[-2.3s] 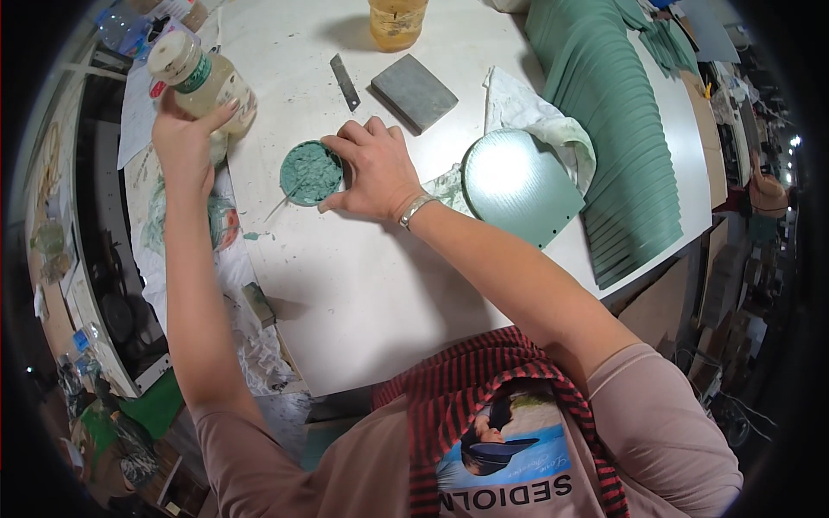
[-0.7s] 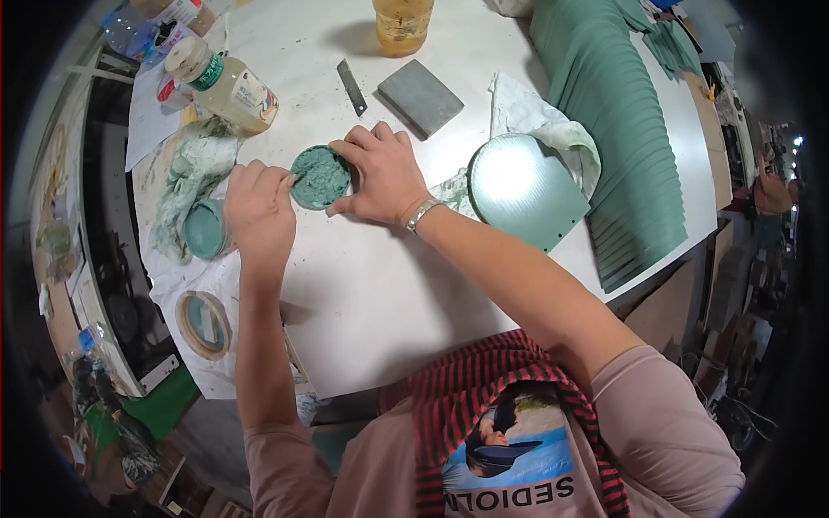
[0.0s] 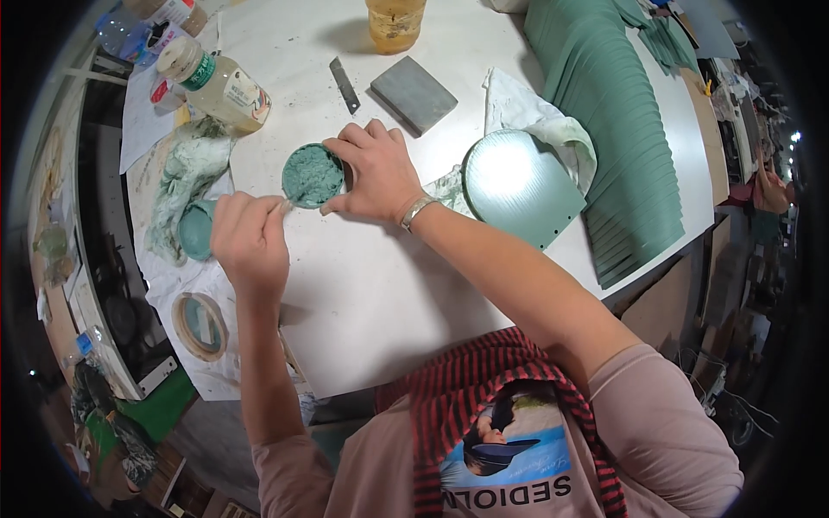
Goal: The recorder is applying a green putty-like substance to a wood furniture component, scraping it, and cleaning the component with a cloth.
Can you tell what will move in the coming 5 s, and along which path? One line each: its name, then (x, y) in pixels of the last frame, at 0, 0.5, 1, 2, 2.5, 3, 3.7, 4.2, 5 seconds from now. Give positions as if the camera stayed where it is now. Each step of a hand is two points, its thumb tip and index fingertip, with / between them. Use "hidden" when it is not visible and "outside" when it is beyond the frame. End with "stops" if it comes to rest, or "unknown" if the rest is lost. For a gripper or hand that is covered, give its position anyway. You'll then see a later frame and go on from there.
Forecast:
putty-coated knife with dark handle: (290, 203) (294, 190) (306, 190) (293, 214) (306, 204) (312, 205) (309, 198) (300, 196) (305, 183)
left hand: (281, 205)/(279, 206) (284, 199)/(285, 200) (290, 195)/(289, 196) (279, 218)/(281, 219) (292, 207)/(293, 206) (300, 214)/(300, 213) (299, 202)/(299, 205) (289, 204)/(290, 206) (293, 184)/(289, 189)

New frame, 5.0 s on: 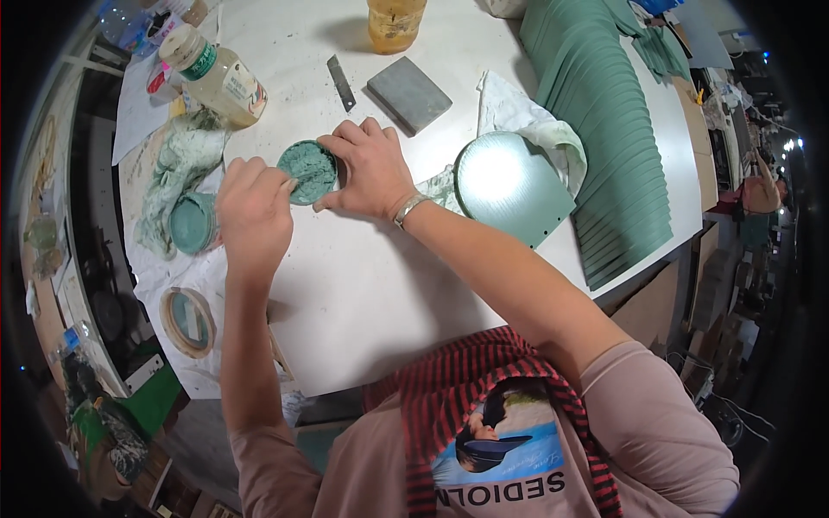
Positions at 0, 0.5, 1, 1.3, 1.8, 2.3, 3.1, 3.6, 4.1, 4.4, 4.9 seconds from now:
putty-coated knife with dark handle: (297, 181) (294, 181) (293, 180) (302, 177) (280, 175) (283, 179) (299, 179) (305, 186) (285, 194) (289, 186) hidden
left hand: (286, 182)/(281, 186) (284, 180)/(280, 185) (284, 183)/(279, 188) (287, 180)/(284, 185) (276, 175)/(268, 181) (274, 176)/(270, 183) (292, 179)/(287, 184) (294, 187)/(287, 194) (284, 194)/(275, 201) (279, 188)/(272, 196) (304, 169)/(296, 174)
right hand: (321, 206)/(324, 148) (320, 207)/(321, 150) (320, 209)/(320, 148) (321, 206)/(322, 149) (321, 208)/(322, 152) (320, 204)/(322, 148) (319, 208)/(321, 151) (322, 207)/(322, 148) (320, 208)/(320, 148) (322, 205)/(325, 149) (339, 193)/(329, 141)

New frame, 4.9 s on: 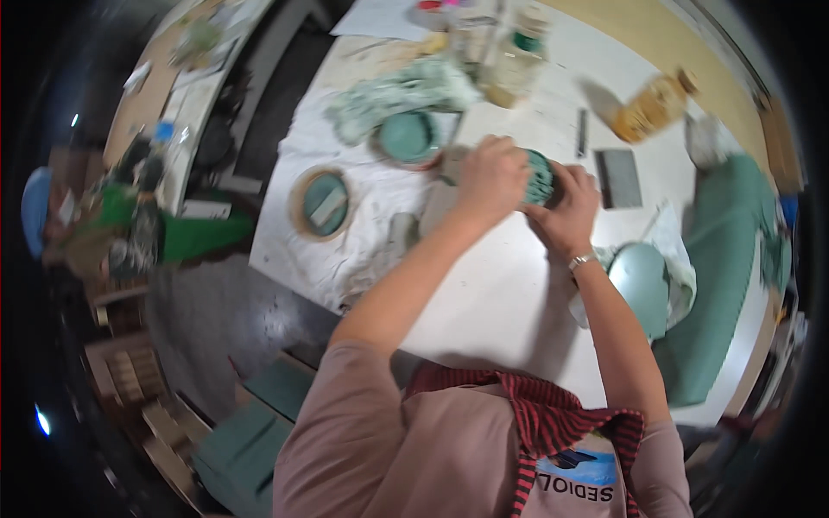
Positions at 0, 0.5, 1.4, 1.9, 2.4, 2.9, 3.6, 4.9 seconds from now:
left hand: (524, 171)/(516, 170) (521, 174)/(511, 175) (504, 166)/(497, 167) (503, 159)/(495, 161) (505, 155)/(497, 158) (506, 157)/(499, 158) (502, 160)/(498, 160) (499, 163)/(492, 164)
right hand: (525, 206)/(545, 165) (519, 204)/(543, 164) (509, 211)/(540, 166) stops

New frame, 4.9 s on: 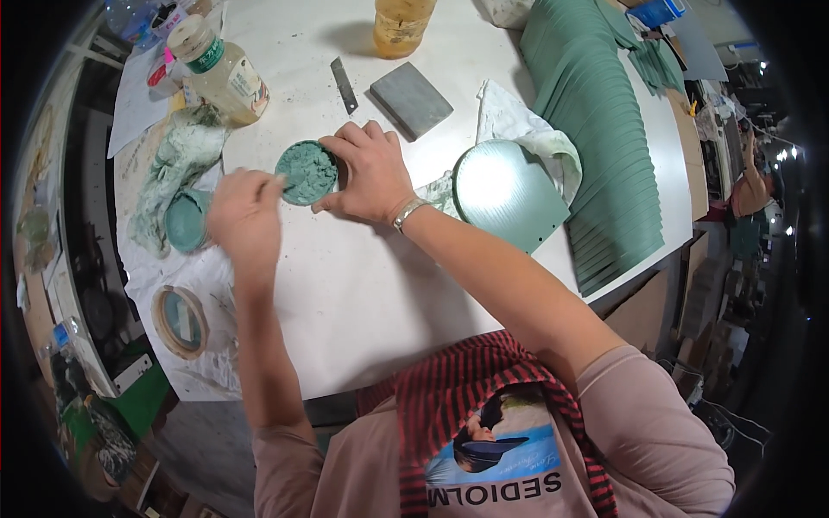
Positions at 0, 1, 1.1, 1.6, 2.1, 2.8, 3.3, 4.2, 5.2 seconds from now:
putty-coated knife with dark handle: (285, 179) (314, 209) (310, 209) (316, 197) (291, 200) (280, 181) (276, 187) (304, 166) (277, 177)
left hand: (279, 179)/(271, 186) (306, 227)/(309, 218) (303, 228)/(306, 216) (307, 207)/(309, 198) (280, 205)/(278, 201) (275, 176)/(272, 182) (268, 173)/(267, 184) (293, 166)/(284, 174) (278, 172)/(268, 181)

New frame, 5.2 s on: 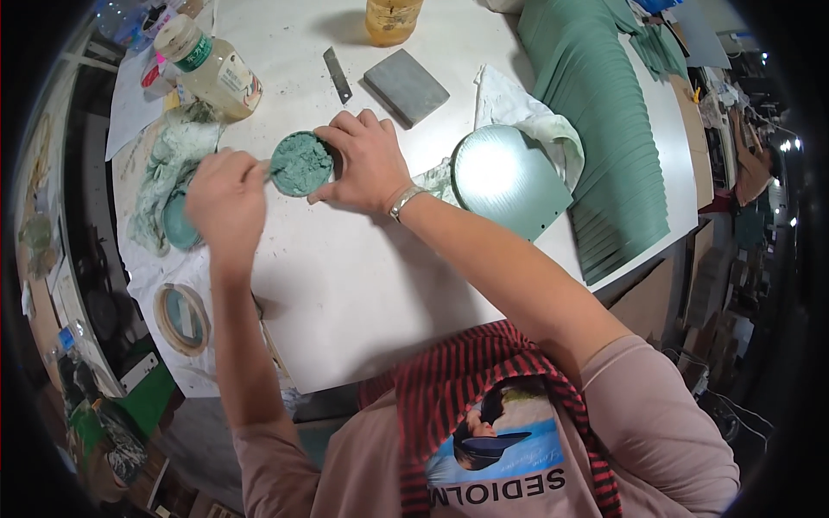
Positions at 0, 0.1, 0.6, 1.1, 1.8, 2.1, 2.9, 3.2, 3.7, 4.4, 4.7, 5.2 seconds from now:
putty-coated knife with dark handle: (271, 168) (278, 165) (269, 175) (266, 165) (272, 195) (252, 214) (336, 309) (342, 311) (338, 312) (331, 309) (333, 285) (335, 275)
rounded green wooden panel: (510, 181) (510, 181) (510, 181) (503, 189) (512, 184) (509, 200) (518, 286) (516, 293) (513, 299) (506, 310) (503, 317) (496, 321)
left hand: (272, 163)/(262, 173) (270, 161)/(260, 171) (259, 171)/(252, 178) (244, 187)/(244, 172) (254, 205)/(258, 198) (239, 239)/(231, 215) (302, 299)/(299, 281) (304, 301)/(305, 282) (308, 300)/(304, 283) (296, 290)/(293, 276) (297, 273)/(300, 262) (299, 263)/(299, 251)
right hand: (318, 197)/(322, 136) (318, 197)/(323, 135) (319, 198)/(322, 132) (520, 173)/(540, 147) (540, 146)/(550, 151) (558, 135)/(559, 143) (566, 220)/(574, 208) (565, 229)/(569, 216) (562, 235)/(567, 221) (552, 251)/(561, 226) (546, 263)/(552, 231) (531, 268)/(540, 236)

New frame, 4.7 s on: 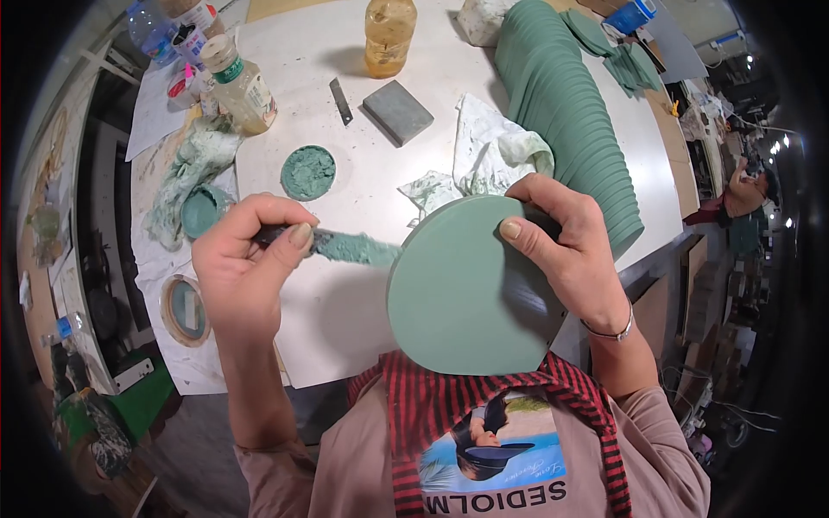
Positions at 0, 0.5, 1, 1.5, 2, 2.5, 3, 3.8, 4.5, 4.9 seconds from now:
putty-coated knife with dark handle: (330, 243) (332, 233) (341, 225) (339, 225) (333, 240) (333, 248) (331, 245) (309, 209) (314, 220) (317, 227)
rounded green wooden panel: (474, 286) (468, 290) (466, 296) (464, 298) (463, 293) (474, 276) (470, 281) (453, 256) (453, 272) (451, 275)
left hand: (303, 233)/(306, 223) (306, 222)/(307, 212) (315, 210)/(317, 203) (313, 210)/(312, 203) (305, 224)/(306, 220) (313, 239)/(313, 231) (308, 233)/(310, 226) (283, 197)/(285, 187) unknown
right hand: (502, 229)/(509, 208) (491, 234)/(499, 213) (490, 241)/(502, 229) (480, 243)/(488, 221) (480, 237)/(488, 217) (493, 214)/(499, 213) (487, 220)/(494, 214) (502, 202)/(507, 217) (495, 216)/(499, 229) (488, 220)/(495, 232)

